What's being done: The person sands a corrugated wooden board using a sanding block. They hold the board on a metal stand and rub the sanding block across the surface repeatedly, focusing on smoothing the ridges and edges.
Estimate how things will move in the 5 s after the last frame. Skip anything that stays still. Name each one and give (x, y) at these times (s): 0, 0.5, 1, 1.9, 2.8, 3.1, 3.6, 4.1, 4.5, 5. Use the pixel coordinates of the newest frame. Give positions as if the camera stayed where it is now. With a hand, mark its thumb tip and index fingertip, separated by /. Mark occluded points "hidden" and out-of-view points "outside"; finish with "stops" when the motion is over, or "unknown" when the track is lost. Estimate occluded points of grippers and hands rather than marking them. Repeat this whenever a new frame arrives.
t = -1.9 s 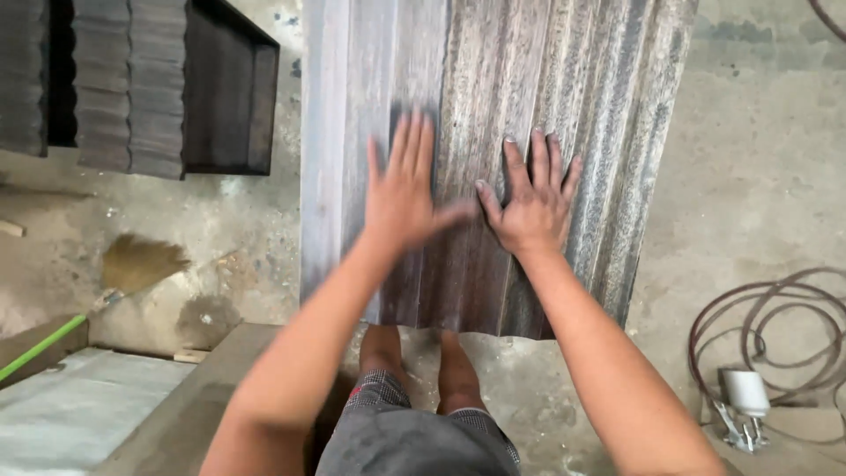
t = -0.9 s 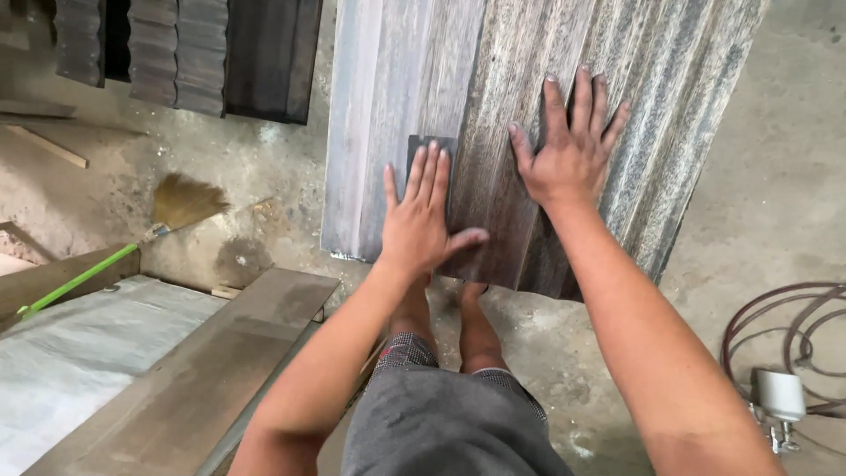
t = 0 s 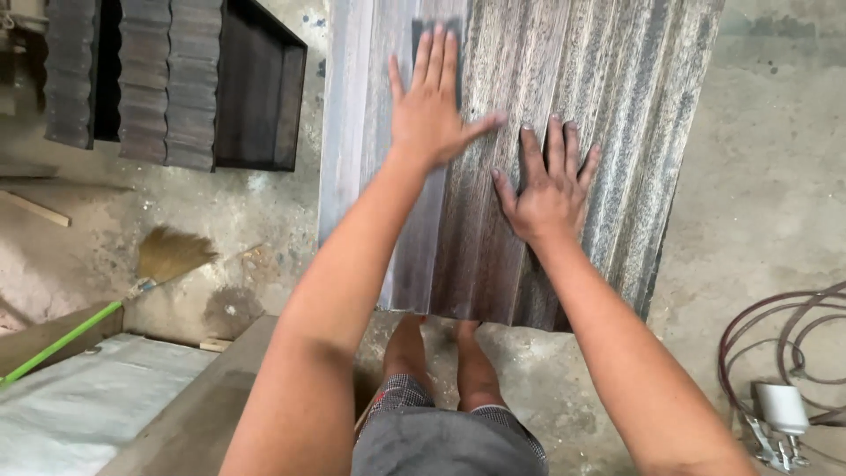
dark gray sanding block: (435, 59) outside (417, 121) (391, 310) (424, 25) (398, 284) (415, 400) (504, 268) (445, 283) (466, 223)
corrugated wooden board: (509, 126) (507, 124) (502, 130) (506, 125) (511, 132) (506, 133) (489, 162) (489, 162) (476, 143) (485, 135)
left hand: (513, 106)/(451, 24) (514, 54)/outside unknown
right hand: (493, 171)/(526, 125) (495, 171)/(524, 128) (494, 171)/(524, 126) (496, 171)/(524, 132) (494, 171)/(524, 126) (495, 169)/(526, 124) (430, 434)/(408, 355) (500, 286)/(512, 226) (429, 301)/(435, 260) (394, 251)/(455, 204)

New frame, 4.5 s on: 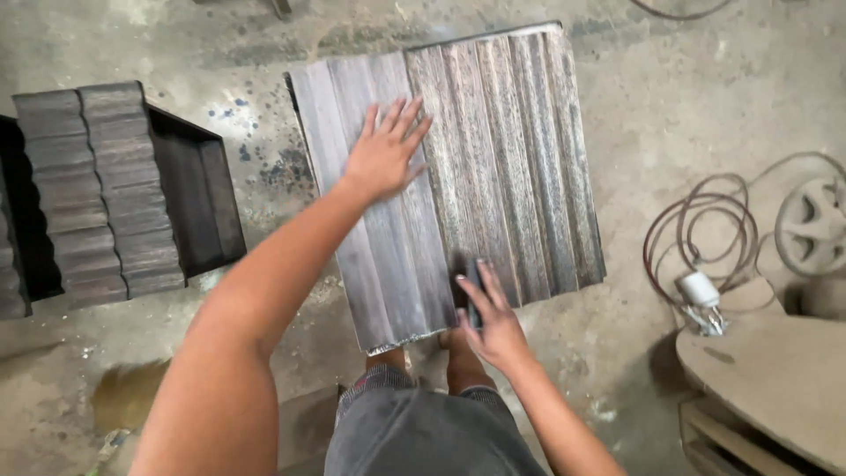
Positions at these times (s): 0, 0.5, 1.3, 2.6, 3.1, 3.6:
dark gray sanding block: (475, 294) (467, 244) (465, 243) (478, 291) (481, 310) (477, 291)
left hand: (433, 156)/(427, 108) (417, 164)/(395, 121) stops
right hand: (466, 313)/(461, 279) (423, 286)/(451, 233) (419, 288)/(447, 229) (434, 330)/(456, 268) (438, 341)/(460, 281) (432, 328)/(457, 269)

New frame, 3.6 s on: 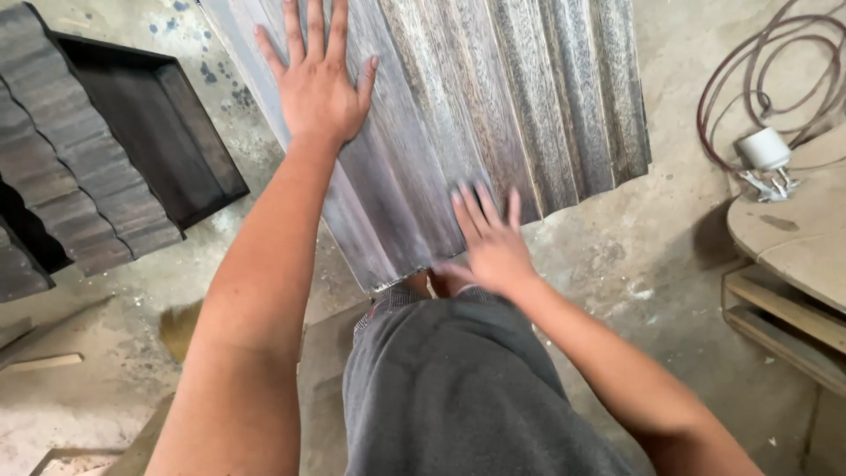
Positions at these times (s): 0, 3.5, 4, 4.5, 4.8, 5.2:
dark gray sanding block: (480, 216) (473, 235) (471, 225) (473, 241) (450, 174) (458, 162)
corrugated wooden board: (430, 63) hidden hidden (436, 86) (438, 84) (424, 79)
right hand: (431, 265)/(453, 191) (454, 250)/(459, 219) (451, 243)/(456, 210) (456, 257)/(459, 225) (435, 199)/(440, 166) (414, 220)/(435, 144)

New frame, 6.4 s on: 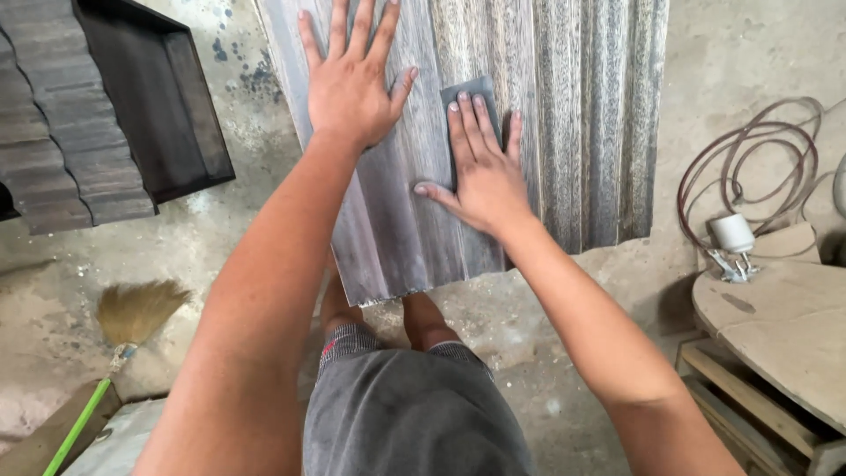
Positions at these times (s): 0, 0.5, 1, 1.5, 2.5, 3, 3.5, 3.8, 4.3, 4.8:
dark gray sanding block: (473, 126) (475, 148) (474, 178) (466, 139) (465, 153) (463, 132) (460, 139) (462, 145) (454, 111) (458, 145)
corrugated wooden board: (465, 98) (465, 95) (470, 92) (476, 82) (471, 83) (471, 89) (469, 89) (466, 88) (471, 89) (473, 90)
right hand: (413, 187)/(453, 107) (411, 200)/(456, 124) (453, 211)/(459, 163) (433, 156)/(442, 110) (447, 176)/(444, 123) (439, 147)/(441, 102) (440, 151)/(441, 101) (442, 166)/(442, 111) (428, 128)/(432, 81) (439, 169)/(440, 117)

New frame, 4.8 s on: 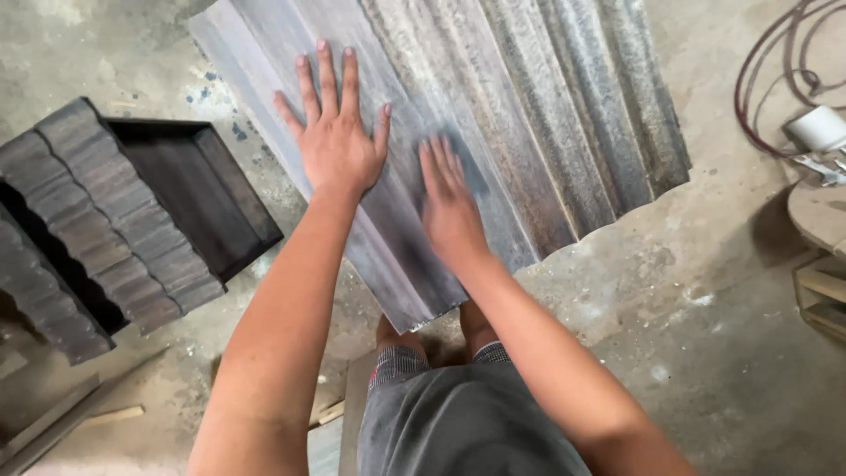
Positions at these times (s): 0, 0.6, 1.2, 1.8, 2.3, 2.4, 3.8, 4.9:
dark gray sanding block: (449, 163) (496, 236) (486, 191) (424, 88) (418, 54) (414, 46) (655, 368) (469, 195)
corrugated wooden board: (449, 106) (446, 103) (445, 102) (447, 106) (442, 105) (441, 105) (467, 136) (467, 136)
left hand: (390, 102)/(349, 49) (387, 101)/(347, 49) (388, 100)/(346, 51) (384, 102)/(346, 52) (383, 98)/(346, 49) (383, 99)/(347, 48) (486, 326)/(474, 280) (474, 209)/(455, 164)
right hand: (440, 190)/(423, 144) (451, 262)/(471, 215) (427, 245)/(462, 177) (369, 145)/(400, 68) (367, 118)/(393, 45) (370, 132)/(399, 55) (651, 363)/(653, 351) (505, 228)/(498, 201)

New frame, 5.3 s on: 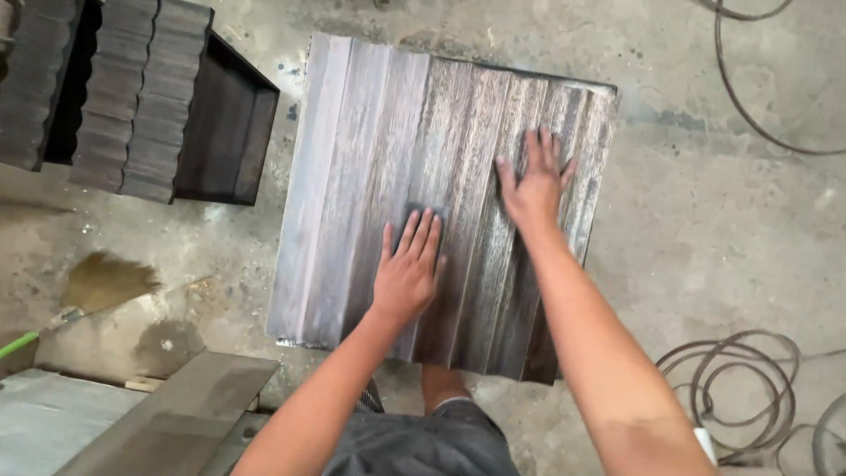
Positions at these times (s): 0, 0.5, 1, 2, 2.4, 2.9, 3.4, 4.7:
dark gray sanding block: (422, 234) (438, 133) (436, 152) (442, 97) (431, 108) (427, 120) (413, 181) (436, 77)
left hand: (443, 260)/(438, 219) (468, 162)/(453, 114) (462, 181)/(450, 138) (472, 117)/(456, 74) (464, 128)/(448, 87) (458, 144)/(444, 105) (440, 208)/(428, 164) (465, 104)/(449, 62)

